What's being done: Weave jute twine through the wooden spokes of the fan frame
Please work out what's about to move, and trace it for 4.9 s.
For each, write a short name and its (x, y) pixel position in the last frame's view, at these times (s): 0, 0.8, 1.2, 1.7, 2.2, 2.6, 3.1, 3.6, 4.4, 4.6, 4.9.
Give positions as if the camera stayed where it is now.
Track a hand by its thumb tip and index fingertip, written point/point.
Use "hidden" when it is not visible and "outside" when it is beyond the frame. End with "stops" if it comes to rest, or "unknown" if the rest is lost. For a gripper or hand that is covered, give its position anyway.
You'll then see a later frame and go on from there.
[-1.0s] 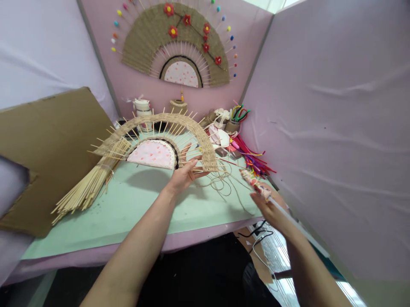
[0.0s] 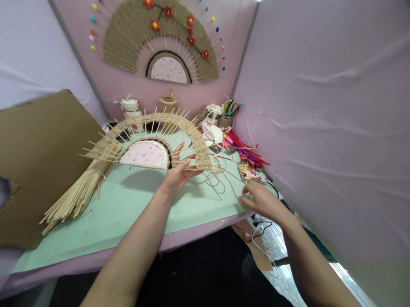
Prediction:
woven fan frame with wooden spokes: (148, 138) (145, 136) (144, 136) (150, 136) (154, 137) (156, 138) (164, 138) (166, 139) (174, 138) (179, 143) (190, 151)
loose strand of jute twine: (217, 180) (206, 186) (209, 185) (211, 183) (213, 184) (211, 182) (216, 183) (219, 184) (221, 188) (221, 190) (232, 183)
left hand: (192, 160)/(185, 143) (189, 160)/(183, 142) (190, 160)/(183, 143) (194, 162)/(193, 146) (196, 164)/(194, 147) (196, 163)/(198, 151) (197, 165)/(197, 149) (198, 166)/(202, 155) (203, 172)/(203, 153) (204, 172)/(205, 155) (208, 178)/(213, 166)
right hand: (246, 193)/(244, 191) (213, 183)/(219, 179) (216, 182)/(213, 179) (219, 174)/(220, 178) (208, 177)/(213, 180) (207, 178)/(210, 182) (222, 174)/(224, 180) (233, 171)/(237, 178) (225, 172)/(227, 179) (224, 170)/(225, 178) (231, 170)/(231, 175)

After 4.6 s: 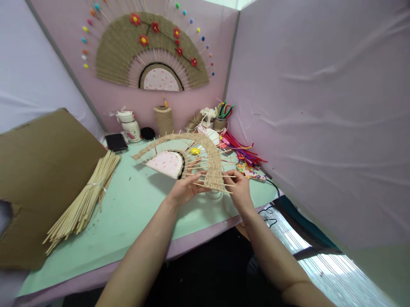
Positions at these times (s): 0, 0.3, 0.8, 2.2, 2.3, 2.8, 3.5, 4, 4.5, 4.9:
woven fan frame with wooden spokes: (174, 150) (186, 157) (186, 158) (180, 168) (182, 168) (184, 171) (188, 174) (187, 174) (193, 179) (196, 181)
loose strand of jute twine: (220, 192) (231, 184) (235, 189) (228, 170) (229, 172) (237, 189) (241, 191) (233, 182) (242, 188) (249, 188)
left hand: (202, 175)/(202, 158) (206, 181)/(211, 169) (207, 183)/(213, 173) (173, 188)/(180, 182) (174, 189)/(182, 182) (174, 194)/(184, 189) (178, 197)/(185, 192) (176, 197)/(185, 192) (182, 200)/(189, 196) (183, 201)/(190, 198)
right hand: (221, 172)/(223, 179) (228, 171)/(229, 176) (240, 167)/(244, 170) (224, 174)/(223, 177) (226, 174)/(226, 177) (233, 177)/(239, 179) (238, 181)/(239, 184) (229, 174)/(230, 176) (240, 171)/(249, 167) (246, 170)/(252, 165)

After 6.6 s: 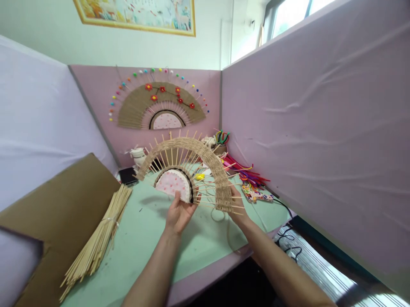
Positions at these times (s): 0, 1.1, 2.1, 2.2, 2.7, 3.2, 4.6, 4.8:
woven fan frame with wooden spokes: (180, 167) (171, 169) (181, 190) (179, 193) (185, 203) (186, 207) (188, 210) (188, 211)
loose strand of jute twine: (222, 217) (217, 215) (225, 210) (224, 214) (229, 206) (232, 205) (234, 208) (235, 205)
left hand: (178, 191)/(186, 182) (174, 194)/(181, 186) (168, 202)/(177, 198) (165, 204)/(175, 200) (168, 209)/(177, 205) (169, 210)/(178, 208) (170, 212)/(179, 209) (171, 213)/(179, 209)
right hand: (216, 193)/(217, 185) (223, 193)/(220, 196) (215, 184)/(212, 170) (212, 189)/(209, 182) (227, 185)/(228, 186) (237, 186)/(238, 188) (232, 189)/(232, 192) (237, 188)/(237, 191)

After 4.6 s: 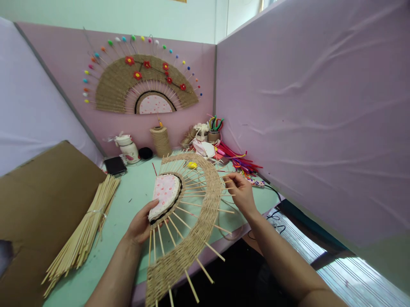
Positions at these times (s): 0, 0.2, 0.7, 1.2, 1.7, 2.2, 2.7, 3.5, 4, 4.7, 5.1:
woven fan frame with wooden spokes: (179, 200) (180, 200) (181, 203) (182, 204) (181, 205) (182, 208) (181, 209) (168, 202) (152, 192) (146, 178) (146, 173)
loose strand of jute twine: (227, 196) (228, 193) (230, 189) (229, 191) (232, 189) (233, 187) (234, 188) (221, 201) (216, 191) stops
left hand: (160, 203)/(170, 198) (160, 203)/(170, 199) (161, 204)/(171, 201) (163, 205)/(174, 202) (162, 207)/(173, 203) (162, 208)/(172, 205) (162, 208)/(173, 206) (155, 200)/(164, 188) (157, 196)/(151, 188) (152, 193)/(149, 188) (151, 193)/(150, 189)
right hand: (225, 177)/(224, 180) (230, 176)/(229, 179) (234, 174)/(235, 176) (226, 178)/(226, 181) (229, 175)/(229, 177) (234, 174)/(232, 175) (235, 175)/(231, 177) (235, 173)/(234, 174) (213, 155)/(214, 158) (211, 144)/(209, 148) (207, 144)/(206, 145)

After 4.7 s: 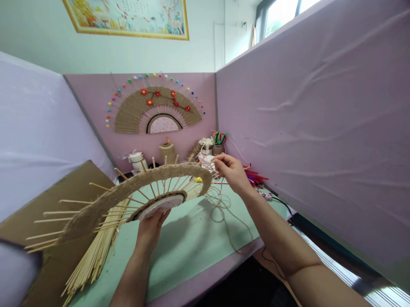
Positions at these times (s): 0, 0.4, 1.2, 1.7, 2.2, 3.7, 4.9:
woven fan frame with wooden spokes: (157, 192) (157, 188) (158, 187) (164, 188) (172, 196) stops
loose strand of jute twine: (221, 204) (220, 205) (221, 206) (216, 214) (214, 214) (218, 214) (219, 213)
left hand: (162, 206)/(159, 201) (162, 206)/(160, 202) (162, 205)/(161, 202) (168, 207)/(165, 204) (178, 209)/(180, 220) (175, 173)/(177, 172) (163, 178)/(166, 176)
right hand: (214, 160)/(213, 163) (211, 159)/(210, 161) (210, 161)/(207, 162) (200, 170)/(195, 162) (192, 173)/(191, 175) (201, 174)/(196, 173) (203, 172)/(202, 171)

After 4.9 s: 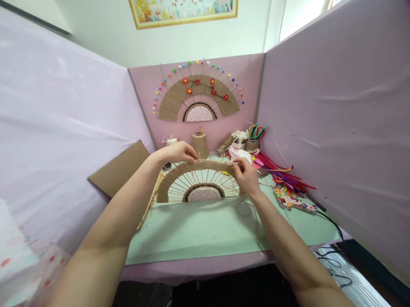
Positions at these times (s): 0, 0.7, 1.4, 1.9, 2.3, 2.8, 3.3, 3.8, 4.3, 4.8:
woven fan frame with wooden spokes: (201, 182) (202, 181) (205, 179) (204, 179) (200, 181) (194, 184) stops
colorful patterned hot glue gun: (292, 200) (292, 200) (289, 197) (291, 199) (223, 184) (196, 175) (194, 174) stops
left hand: (195, 163)/(198, 161) (189, 161)/(189, 160) (191, 156)/(189, 158) (191, 157)/(189, 159) (190, 158)/(188, 159) stops
right hand: (234, 164)/(233, 163) (235, 167)/(235, 167) (296, 205)/(294, 197) (302, 212)/(292, 198) (221, 191)/(221, 191) (199, 179)/(200, 178) stops

